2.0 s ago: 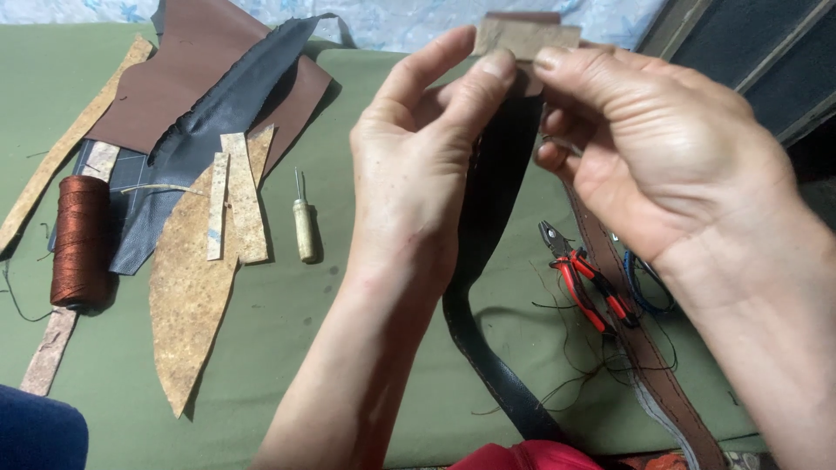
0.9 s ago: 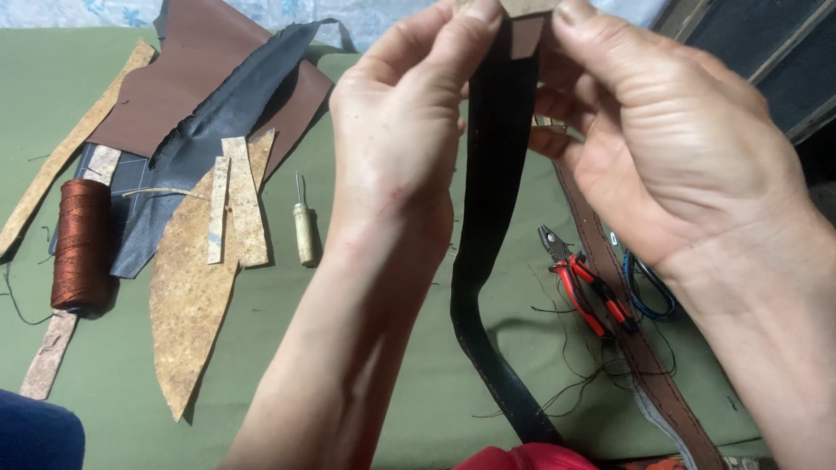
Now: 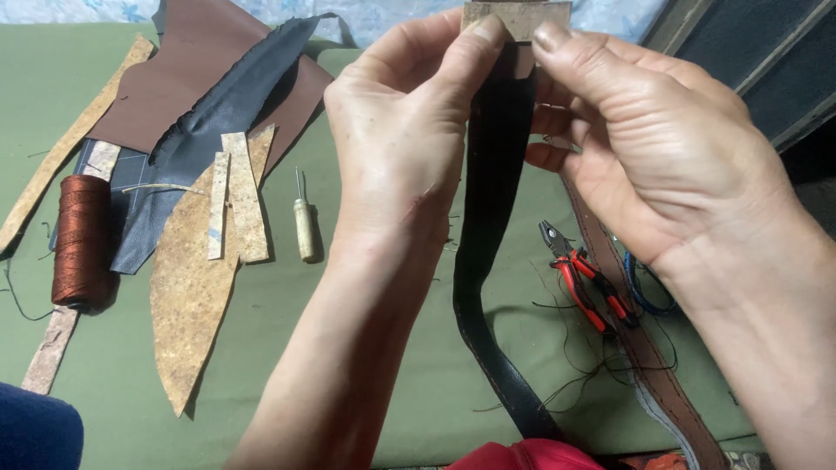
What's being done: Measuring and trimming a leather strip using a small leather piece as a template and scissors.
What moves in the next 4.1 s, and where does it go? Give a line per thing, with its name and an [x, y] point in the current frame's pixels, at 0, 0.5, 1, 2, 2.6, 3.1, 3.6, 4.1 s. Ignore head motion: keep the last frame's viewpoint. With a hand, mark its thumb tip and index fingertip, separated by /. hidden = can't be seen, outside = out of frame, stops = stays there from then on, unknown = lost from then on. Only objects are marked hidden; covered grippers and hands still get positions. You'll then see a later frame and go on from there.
black leather strap with brown end: [477, 255] [489, 255] [483, 258] [514, 161] [530, 257] [522, 258] [493, 250] [463, 243]
small tan rectangular template piece: [517, 20] [540, 38] [525, 42] [550, 60] [534, 8] [525, 27] [552, 37] [535, 25]
left hand: [493, 21]/[489, 20] [510, 45]/[520, 48] [517, 44]/[522, 55] [561, 59]/[553, 49] [510, 43]/[530, 9] [500, 65]/[510, 44] [533, 51]/[522, 14] [542, 49]/[536, 4]
right hand: [538, 41]/[532, 50] [550, 54]/[553, 62] [539, 60]/[550, 74] [566, 43]/[565, 24] [552, 29]/outside outside [590, 38]/[596, 39] [584, 15]/[573, 15]

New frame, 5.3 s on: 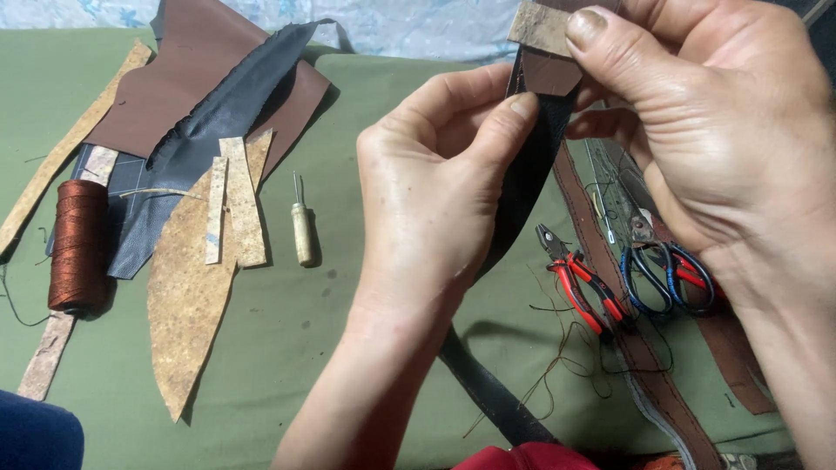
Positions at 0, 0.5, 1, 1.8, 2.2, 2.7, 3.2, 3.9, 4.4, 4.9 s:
black leather strap with brown end: [507, 222] [526, 223] [523, 222] [485, 246] [485, 246] [477, 244] [481, 240] [488, 247] [478, 251] [478, 245]
small tan rectangular template piece: [545, 29] [546, 22] [541, 38] [540, 56] [533, 60] [523, 39] [518, 47] [507, 64] [487, 48] [462, 9]
large scissors with black and blue handles: [647, 239] [647, 239] [647, 239] [647, 239] [647, 239] [647, 239] [647, 239] [647, 239] [674, 250] [616, 229]
left hand: [530, 97]/[522, 73] [536, 91]/[526, 72] [537, 88]/[510, 38] [545, 72]/[540, 77] [538, 74]/[539, 77] [500, 45]/[512, 52] [504, 56]/[509, 64] [499, 70]/[501, 84] [480, 56]/[476, 81] [457, 20]/[449, 28]
right hand: [573, 26]/[565, 16] [575, 14]/[577, 11] [566, 37]/[570, 10] [559, 69]/[577, 52] [548, 70]/[566, 58] [541, 62]/[548, 65] [533, 73]/[551, 86] [652, 295]/[681, 278] [660, 294]/[692, 284] unknown

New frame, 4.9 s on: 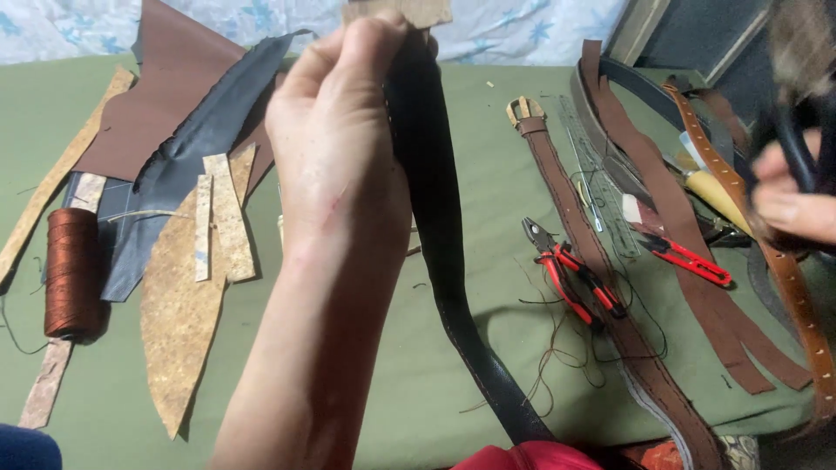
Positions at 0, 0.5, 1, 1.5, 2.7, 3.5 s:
small tan rectangular template piece: [402, 10] [415, 14] [429, 18] [429, 10] [408, 20] [461, 47]
large scissors with black and blue handles: [578, 216] [508, 197] [513, 180] [516, 172] [514, 199] [597, 85]
left hand: [397, 22]/[394, 30] outside [408, 3]/[410, 27] [410, 14]/[411, 26] [404, 34]/[407, 39] [462, 61]/[463, 67]

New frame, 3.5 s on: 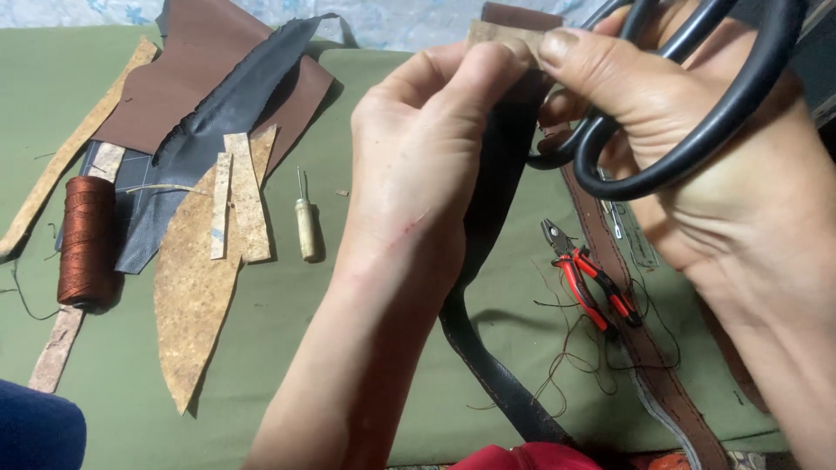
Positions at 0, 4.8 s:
black leather strap with brown end: [481, 242] [489, 279]
small tan rectangular template piece: [515, 42] [578, 132]
left hand: [516, 57]/[512, 63] [581, 138]/[583, 140]

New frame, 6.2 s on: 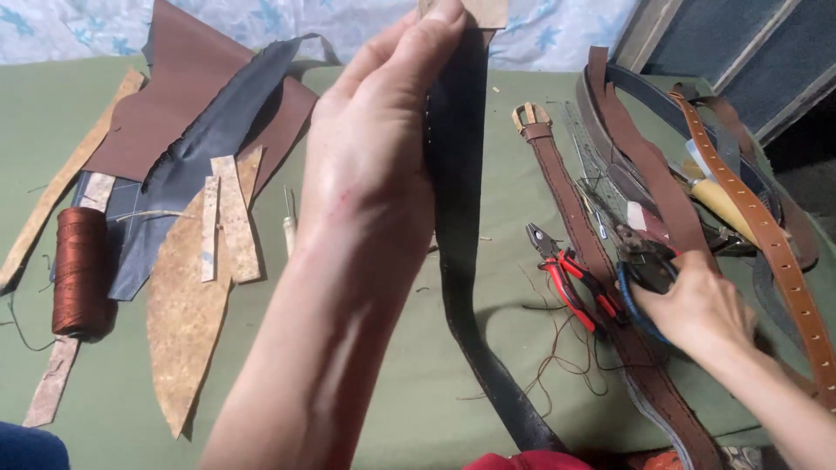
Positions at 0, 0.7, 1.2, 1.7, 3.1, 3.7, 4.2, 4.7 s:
black leather strap with brown end: [457, 242] [440, 245] [466, 227] [552, 238] [471, 248] [478, 138] [490, 133] [492, 141]
small tan rectangular template piece: [473, 12] [430, 37] [469, 61] hidden hidden hidden hidden hidden
large scissors with black and blue handles: [640, 255] [576, 268] stops
left hand: [453, 15]/[458, 16] [412, 49]/[412, 50] [452, 94]/[452, 65] [428, 87]/[428, 75] [458, 89]/[437, 41] [453, 77]/[436, 33] [464, 82]/[428, 25] [465, 88]/[429, 29]
right hand: [629, 279]/[676, 273] [484, 26]/[487, 54] [505, 67]/[526, 78] [592, 14]/[590, 47] [519, 44]/[538, 73] [534, 34]/[545, 59] [533, 34]/[528, 72] [524, 42]/[525, 63]

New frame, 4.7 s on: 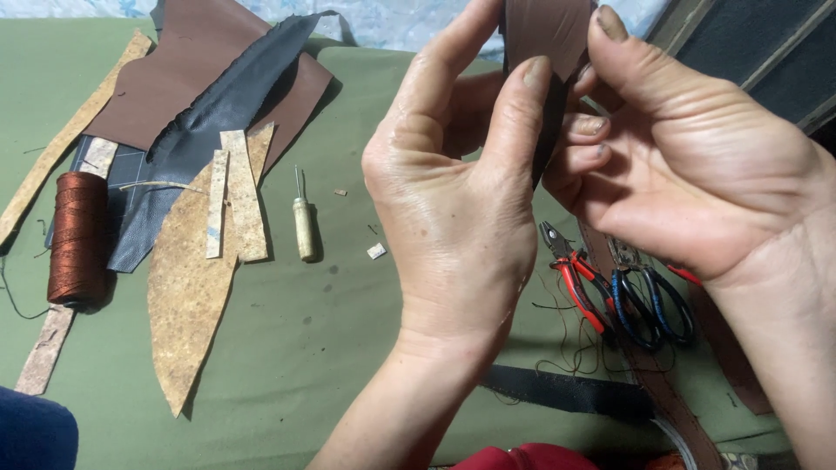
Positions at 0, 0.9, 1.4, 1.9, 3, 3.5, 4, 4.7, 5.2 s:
black leather strap with brown end: [549, 131] [549, 136] [548, 145] [553, 155] [512, 247] [519, 243] [586, 187] [621, 83] [589, 150]
small tan rectangular template piece: hidden hidden hidden hidden [601, 30] hidden hidden hidden [559, 13]
left hand: [538, 70]/[503, 4] [540, 76]/[504, 10] [556, 74]/[521, 6] [572, 77]/[541, 13] [536, 86]/[517, 35] [552, 79]/[530, 27] [603, 73]/[561, 6] [608, 67]/[576, 11] [597, 74]/[563, 16]
right hand: [593, 28]/[587, 52] [597, 22]/[602, 61] [631, 15]/[639, 61] [642, 17]/[656, 63] [613, 40]/[633, 26] [617, 22]/[634, 33] [689, 11]/[716, 23] [651, 46]/[662, 42] [640, 43]/[656, 46]

